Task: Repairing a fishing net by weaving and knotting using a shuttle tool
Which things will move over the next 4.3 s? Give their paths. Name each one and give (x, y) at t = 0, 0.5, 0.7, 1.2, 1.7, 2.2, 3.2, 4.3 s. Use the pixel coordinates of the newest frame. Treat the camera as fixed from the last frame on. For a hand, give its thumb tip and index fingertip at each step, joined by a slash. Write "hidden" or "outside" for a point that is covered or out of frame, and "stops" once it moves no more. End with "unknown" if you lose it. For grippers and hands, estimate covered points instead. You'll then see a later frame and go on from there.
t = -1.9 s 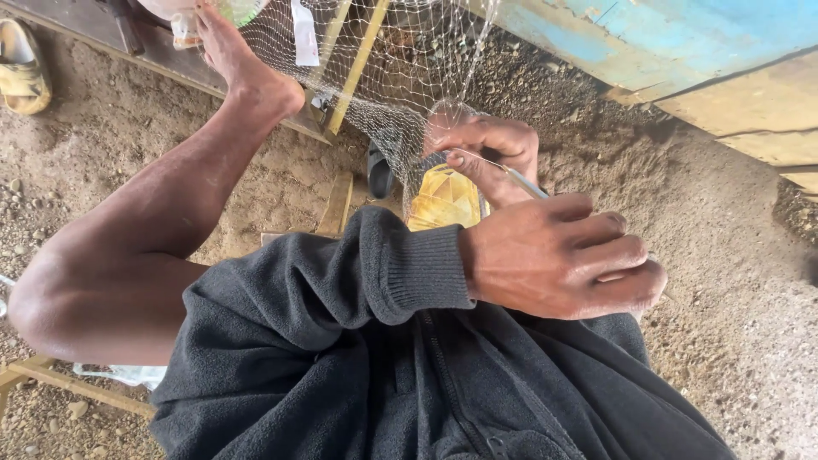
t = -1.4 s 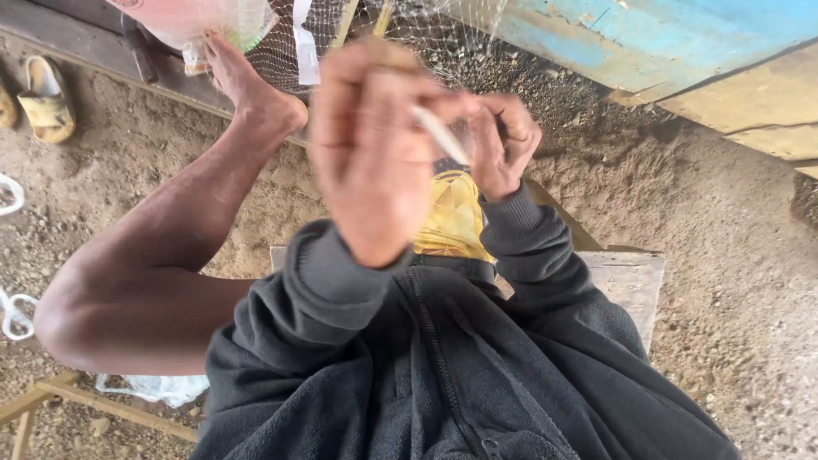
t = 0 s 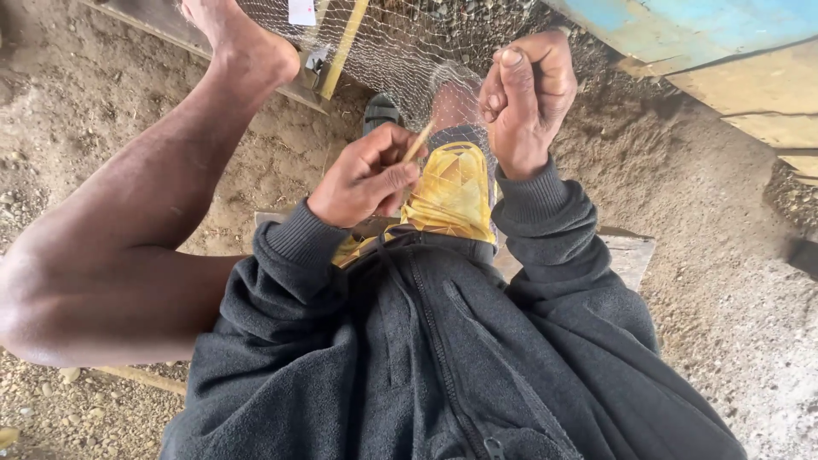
wooden netting shuttle with white line: (404, 162) (406, 163) (366, 127) (298, 184) (522, 342) (557, 344) (636, 363) hidden
white mesh fishing net: (403, 57) (403, 60) (402, 52) (428, 52) (427, 40) (427, 20) (425, 30) (437, 21)
left hand: (414, 165)/(422, 162) (412, 163)/(419, 158) (368, 132)/(383, 131) (301, 172)/(319, 167) (526, 343)/(552, 353) (573, 338)/(586, 361) (642, 369)/(655, 388) (459, 123)/(472, 113)
right hand: (513, 54)/(506, 67) (505, 59)/(498, 72) (522, 62)/(516, 72) (510, 109)/(484, 108) (504, 71)/(490, 52) (482, 77)/(475, 60) (511, 47)/(516, 18) (562, 39)/(534, 15)

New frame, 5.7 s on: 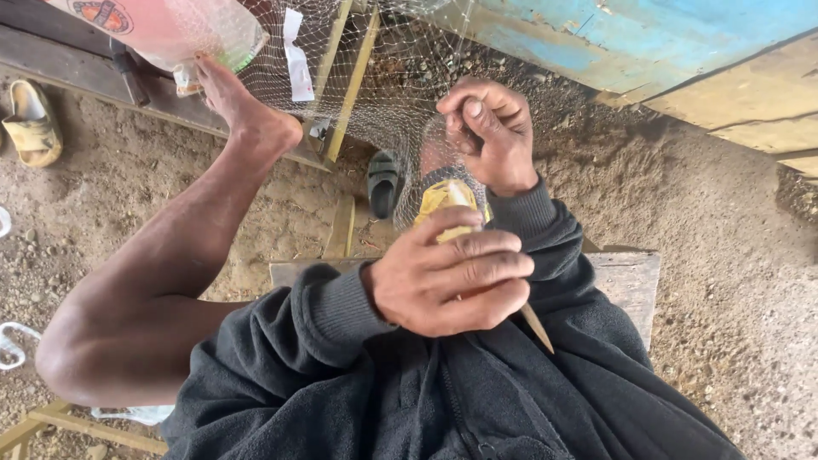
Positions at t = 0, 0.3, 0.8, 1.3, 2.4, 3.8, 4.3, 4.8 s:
wooden netting shuttle with white line: (514, 294) (467, 282) (440, 307) (414, 330) (451, 349) (534, 345) (374, 199) (345, 117)
white mesh fishing net: (399, 89) (390, 93) (386, 93) (385, 98) (385, 99) (383, 91) (403, 78) (391, 57)
left hand: (524, 282)/(522, 285) (470, 273)/(482, 274) (399, 227)/(409, 207) (441, 304)/(467, 290) (464, 330)/(491, 313) (559, 323)/(579, 299) (450, 185)/(442, 136) (378, 108)/(384, 87)
right hand: (472, 106)/(453, 109) (458, 110)/(442, 115) (447, 126)/(429, 126) (451, 128)/(432, 124) (447, 140)/(423, 130) (439, 147)/(431, 134) (477, 121)/(470, 113) (434, 118)/(431, 107)

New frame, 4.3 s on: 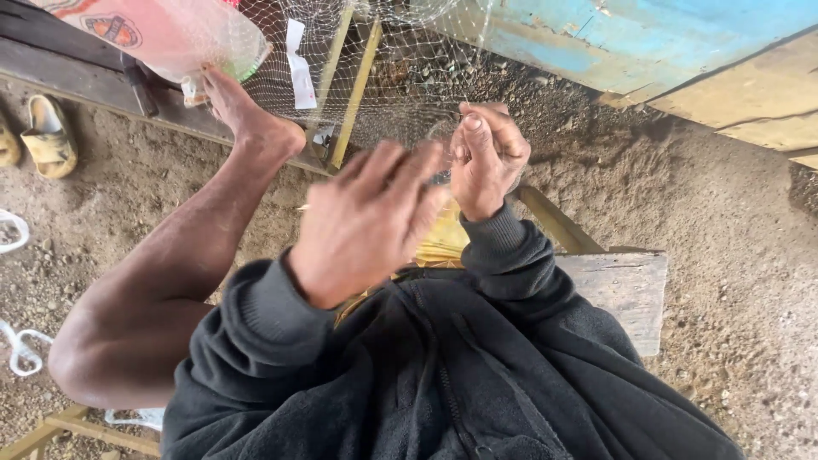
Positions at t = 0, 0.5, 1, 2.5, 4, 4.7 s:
wooden netting shuttle with white line: (371, 202) (340, 122) (323, 129) (410, 120) (445, 247) (467, 236)
white mesh fishing net: (399, 83) (385, 63) (350, 42) (386, 61) (380, 83) (377, 69)
left hand: (445, 187)/(437, 139) (373, 113)/(377, 92) (397, 100)/(397, 65) (412, 125)/(415, 110) (479, 233)/(499, 208) (496, 224)/(523, 194)
right hand: (473, 123)/(466, 116) (429, 121)/(426, 111) (400, 123)/(404, 102) (483, 96)/(450, 75) (450, 108)/(443, 74) outside

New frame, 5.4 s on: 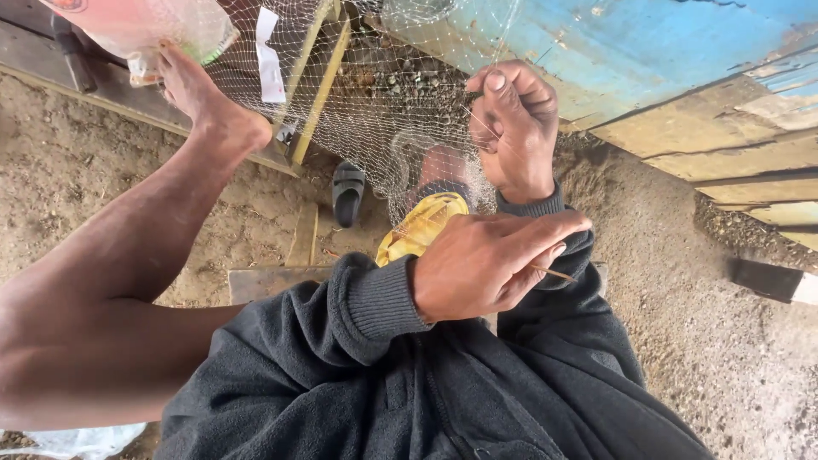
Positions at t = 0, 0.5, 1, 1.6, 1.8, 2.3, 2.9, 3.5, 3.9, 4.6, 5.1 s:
wooden netting shuttle with white line: (505, 258) (541, 256) (562, 269) (559, 282) (543, 284) (523, 301) (488, 297) (485, 293) (370, 155) (389, 171) (439, 161)
left hand: (550, 250)/(580, 218) (583, 243)/(620, 208) (601, 261)/(638, 227) (593, 276)/(630, 236) (574, 288)/(610, 242) (547, 302)/(580, 269) (507, 287)/(519, 273) (530, 306)/(534, 288) (433, 146)/(437, 123) (407, 170)/(433, 167) (457, 166)/(465, 165)
right hand: (497, 80)/(489, 89) (497, 99)/(483, 116) (500, 107)/(485, 123) (491, 116)/(481, 127) (480, 134)/(473, 130) (462, 145)/(462, 143) (461, 147)/(464, 142) (458, 147)/(456, 148) (453, 159)/(451, 166) (455, 171)/(455, 175) (444, 167)/(442, 166)

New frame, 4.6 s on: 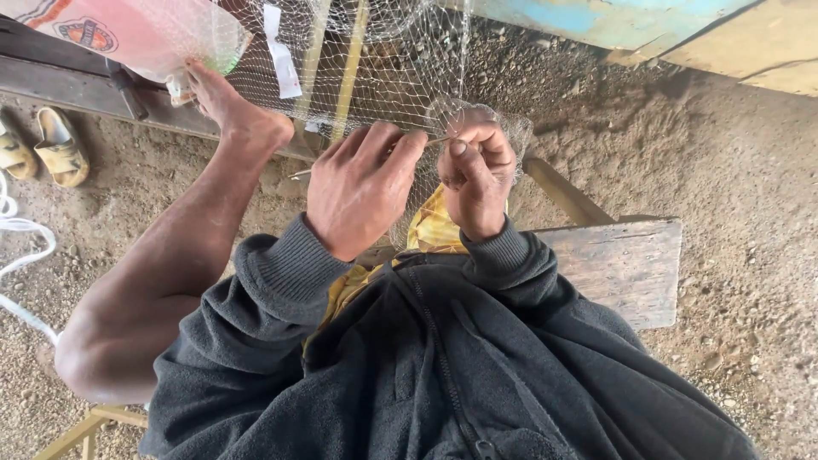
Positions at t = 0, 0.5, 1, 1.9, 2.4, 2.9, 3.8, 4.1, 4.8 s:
wooden netting shuttle with white line: (381, 153) (426, 136) (353, 149) (403, 228) (291, 211) (314, 294) (440, 344) (455, 331) (316, 179)
white mesh fishing net: (394, 83) (387, 66) (386, 79) (387, 85) (386, 90) (390, 93) (388, 107) (387, 100) (383, 74)
left hand: (402, 149)/(425, 143) (446, 138)/(456, 135) (400, 156)/(415, 148) (449, 243)/(465, 238) (307, 216)/(311, 191) (356, 293)/(384, 276) (467, 347)/(490, 333) (484, 326)/(506, 310) (380, 166)/(376, 122)
right hand: (457, 141)/(458, 145) (443, 139)/(442, 138) (441, 139)/(449, 148) (444, 140)/(452, 148) (448, 146)/(452, 146) (452, 144)/(459, 144) (445, 182)/(450, 175) (449, 166)/(458, 154) (487, 102)/(479, 85)

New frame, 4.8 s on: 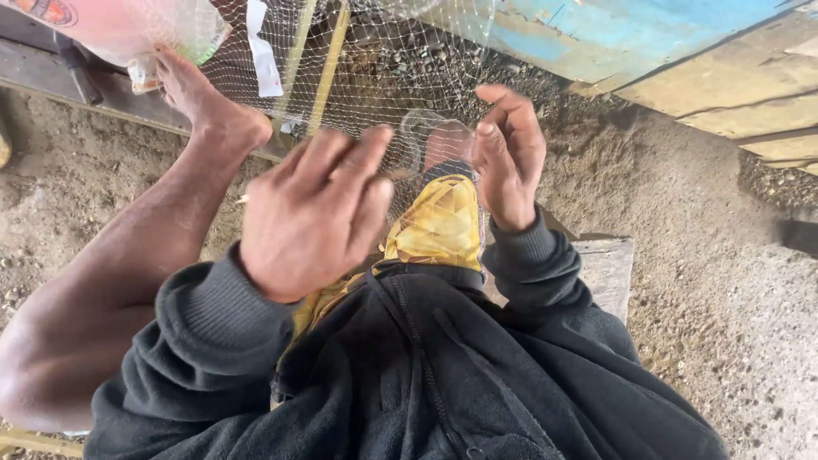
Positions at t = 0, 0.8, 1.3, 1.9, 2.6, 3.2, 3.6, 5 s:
wooden netting shuttle with white line: (326, 185) (385, 136) (449, 122) (328, 61) (357, 63) (387, 149) hidden (337, 37)
white mesh fishing net: (390, 83) (397, 62) (367, 53) (405, 64) (410, 66) (390, 57) (401, 120) (392, 92)
left hand: (393, 176)/(391, 132) (435, 127)/(439, 112) (483, 117)/(476, 113) (379, 77)/(382, 74) (364, 67)/(382, 62) (430, 159)/(425, 177) unknown
right hand: (491, 121)/(483, 103) (495, 116)/(490, 118) (469, 139)/(475, 121) (472, 108)/(471, 106) (461, 110)/(468, 112) (459, 95)/(467, 91) (457, 82)/(465, 64) (451, 73)/(461, 74)

